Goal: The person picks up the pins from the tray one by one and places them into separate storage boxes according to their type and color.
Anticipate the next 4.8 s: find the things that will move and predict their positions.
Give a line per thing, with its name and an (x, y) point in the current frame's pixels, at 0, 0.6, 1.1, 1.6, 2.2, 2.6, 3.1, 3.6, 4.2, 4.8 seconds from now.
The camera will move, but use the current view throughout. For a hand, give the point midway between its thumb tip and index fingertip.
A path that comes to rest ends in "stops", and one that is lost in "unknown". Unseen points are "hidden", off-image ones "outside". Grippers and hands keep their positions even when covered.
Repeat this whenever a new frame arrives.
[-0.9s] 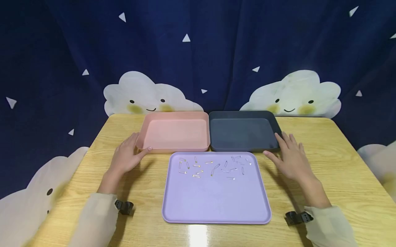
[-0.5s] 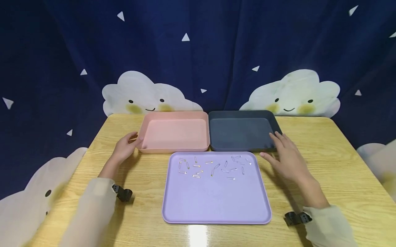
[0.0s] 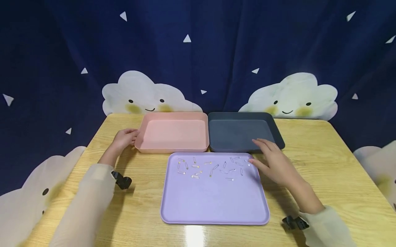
silver safety pin: (230, 179) (230, 179) hidden hidden hidden hidden (229, 186) (221, 174) (214, 164) (204, 147)
right hand: (252, 150) (234, 165) (230, 180) (229, 180) (231, 180) (231, 181) (227, 184) (220, 172) (214, 162) (204, 144)

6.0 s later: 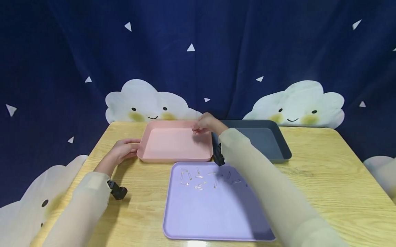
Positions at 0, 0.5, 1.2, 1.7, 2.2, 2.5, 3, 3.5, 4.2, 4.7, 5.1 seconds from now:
silver safety pin: (229, 183) (229, 183) (229, 183) (229, 183) hidden hidden hidden (221, 186) (213, 174) (206, 162) (201, 154)
right hand: (194, 129) (197, 127) (215, 138) (225, 161) (227, 179) (230, 183) (231, 184) (224, 186) (214, 174) (207, 162) (202, 154)

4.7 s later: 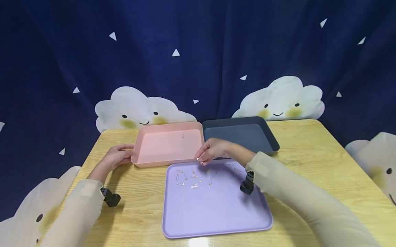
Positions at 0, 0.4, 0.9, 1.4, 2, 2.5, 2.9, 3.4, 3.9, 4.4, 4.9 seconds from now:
silver safety pin: (199, 161) (193, 153) (189, 142) (183, 137) stops
right hand: (200, 161) (194, 153) (190, 142) (184, 135) (188, 134) (199, 144) (206, 163) (215, 173) (215, 177) stops

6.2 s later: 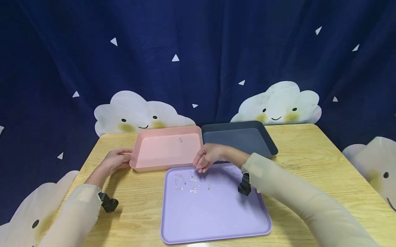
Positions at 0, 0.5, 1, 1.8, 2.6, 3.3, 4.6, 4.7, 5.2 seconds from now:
silver safety pin: (197, 169) (188, 156) (178, 147) (172, 143) stops
silver safety pin: hidden (240, 181) (240, 181) (240, 181) (240, 181) (240, 181) (237, 182) (235, 182) (227, 179)
right hand: (198, 167) (189, 156) (179, 147) (180, 141) (216, 162) (242, 178) (238, 183) (236, 182) (228, 179)

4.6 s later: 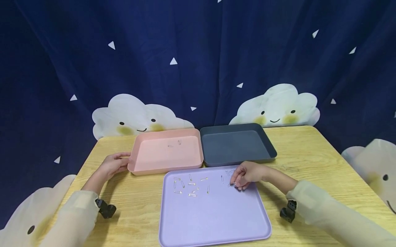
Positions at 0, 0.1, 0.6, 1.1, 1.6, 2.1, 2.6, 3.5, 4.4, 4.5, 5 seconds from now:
silver safety pin: (236, 185) (234, 185) (225, 182) (220, 180) (213, 176) (202, 169) (192, 155) (180, 144) stops
right hand: (236, 186) (235, 185) (226, 181) (222, 180) (215, 175) (202, 168) (192, 155) (181, 140) (214, 164) (218, 169) (228, 179)

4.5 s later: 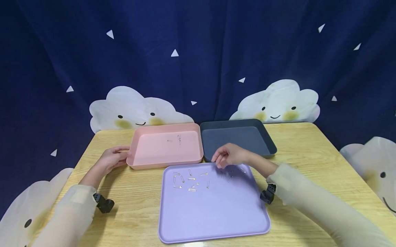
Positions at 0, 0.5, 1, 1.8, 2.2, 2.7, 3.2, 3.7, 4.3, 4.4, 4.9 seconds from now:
silver safety pin: (229, 178) hidden hidden (231, 186) (229, 185) (222, 183) (210, 176) (201, 164) (192, 146) (191, 144) (190, 134)
right hand: (218, 165) (228, 175) (231, 182) (232, 185) (231, 185) (223, 183) (211, 175) (201, 164) (193, 147) (192, 144) (189, 132)

